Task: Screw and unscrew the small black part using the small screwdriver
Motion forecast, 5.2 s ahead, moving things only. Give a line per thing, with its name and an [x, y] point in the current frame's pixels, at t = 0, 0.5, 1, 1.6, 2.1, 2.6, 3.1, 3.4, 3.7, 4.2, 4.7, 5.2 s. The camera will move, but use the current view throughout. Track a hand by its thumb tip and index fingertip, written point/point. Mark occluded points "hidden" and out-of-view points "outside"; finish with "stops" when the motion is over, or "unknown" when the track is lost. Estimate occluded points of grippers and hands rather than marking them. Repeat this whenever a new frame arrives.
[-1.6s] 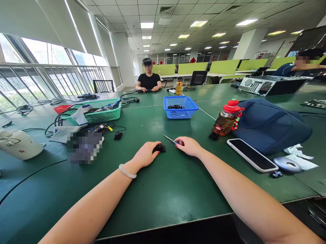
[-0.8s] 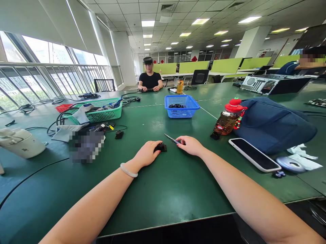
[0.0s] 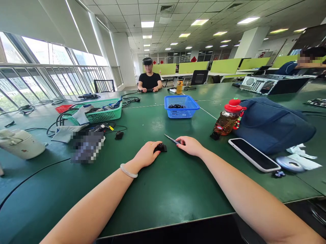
small screwdriver: [174, 140] [174, 140] [174, 140] [174, 141] [174, 141] [174, 141] [174, 140] [174, 141] [178, 133] [171, 139] [165, 140] [169, 138]
right hand: [177, 145]/[176, 143] [177, 145]/[176, 143] [177, 145]/[176, 143] [177, 145]/[175, 143] [178, 145]/[176, 143] [177, 145]/[175, 143] [177, 145]/[176, 143] [180, 145]/[181, 145] [184, 132]/[183, 129] [176, 138]/[173, 138] [170, 146]/[164, 147] [175, 141]/[168, 141]

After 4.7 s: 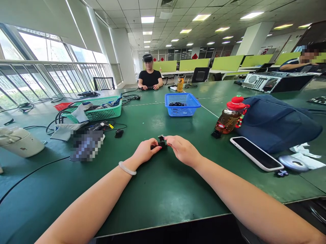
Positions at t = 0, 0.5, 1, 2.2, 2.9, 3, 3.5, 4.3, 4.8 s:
small screwdriver: [166, 138] [170, 136] [169, 140] [178, 138] stops
small black part: [161, 144] [162, 145] [162, 145] [159, 149] hidden hidden hidden [110, 136] [113, 145]
left hand: [161, 147]/[158, 147] [161, 148]/[158, 148] [161, 148]/[158, 148] [150, 141]/[147, 136] [158, 146]/[163, 143] [147, 144]/[151, 140] [115, 144]/[113, 131] [113, 137]/[112, 130] [116, 145]/[117, 139]
right hand: [171, 144]/[164, 146] [175, 139]/[169, 139] [177, 143]/[170, 142] [181, 145]/[181, 140] stops

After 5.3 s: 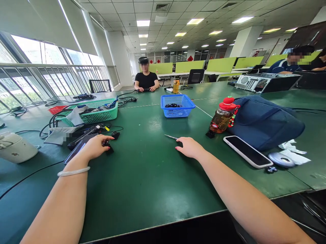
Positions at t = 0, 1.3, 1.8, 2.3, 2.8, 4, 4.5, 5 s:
left hand: [110, 147]/[113, 139] [110, 143]/[110, 146] unknown

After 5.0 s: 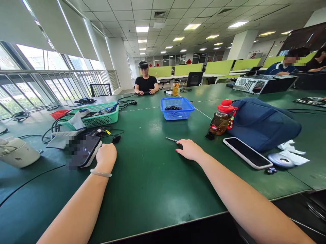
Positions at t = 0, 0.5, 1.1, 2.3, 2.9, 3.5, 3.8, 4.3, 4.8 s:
small screwdriver: [174, 140] [174, 140] [174, 141] [174, 143] [165, 146] [156, 151] [163, 148] [156, 153] [172, 141]
small black part: [116, 139] [116, 139] [116, 139] [151, 151] [152, 153] [150, 153] [154, 155] [150, 153] [153, 155]
left hand: [110, 148]/[111, 149] [111, 146]/[107, 138] [112, 151]/[107, 142] [151, 155]/[152, 144] [154, 157]/[152, 145] stops
right hand: [176, 150]/[176, 143] [177, 150]/[176, 143] [176, 150]/[176, 143] [183, 146]/[176, 146] [167, 147]/[163, 145] [160, 157]/[154, 161] [167, 151]/[163, 152] [158, 160]/[153, 163] [175, 139]/[172, 139]

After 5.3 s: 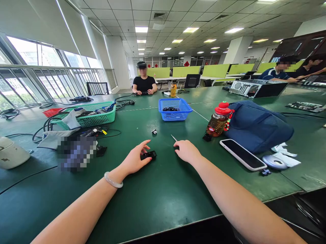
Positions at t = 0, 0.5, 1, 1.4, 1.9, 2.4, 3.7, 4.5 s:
small black part: [150, 155] [150, 157] hidden hidden hidden hidden [100, 150] hidden
left hand: [151, 158]/[151, 141] [143, 149]/[145, 143] [161, 150]/[163, 140] [166, 140]/[163, 133] [128, 148]/[129, 142] [119, 162]/[118, 154] [103, 157]/[106, 150] [104, 146]/[105, 140]
right hand: [177, 149]/[173, 146] [173, 151]/[173, 149] [172, 152]/[172, 148] stops

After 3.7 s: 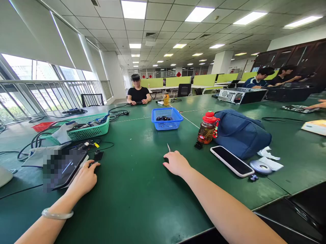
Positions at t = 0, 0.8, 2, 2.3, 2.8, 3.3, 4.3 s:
left hand: [94, 173]/[98, 164] [95, 161]/[96, 154] [90, 163]/[88, 162] [93, 163]/[87, 164] [93, 164]/[89, 164] [94, 164]/[91, 163] [94, 163]/[99, 164]

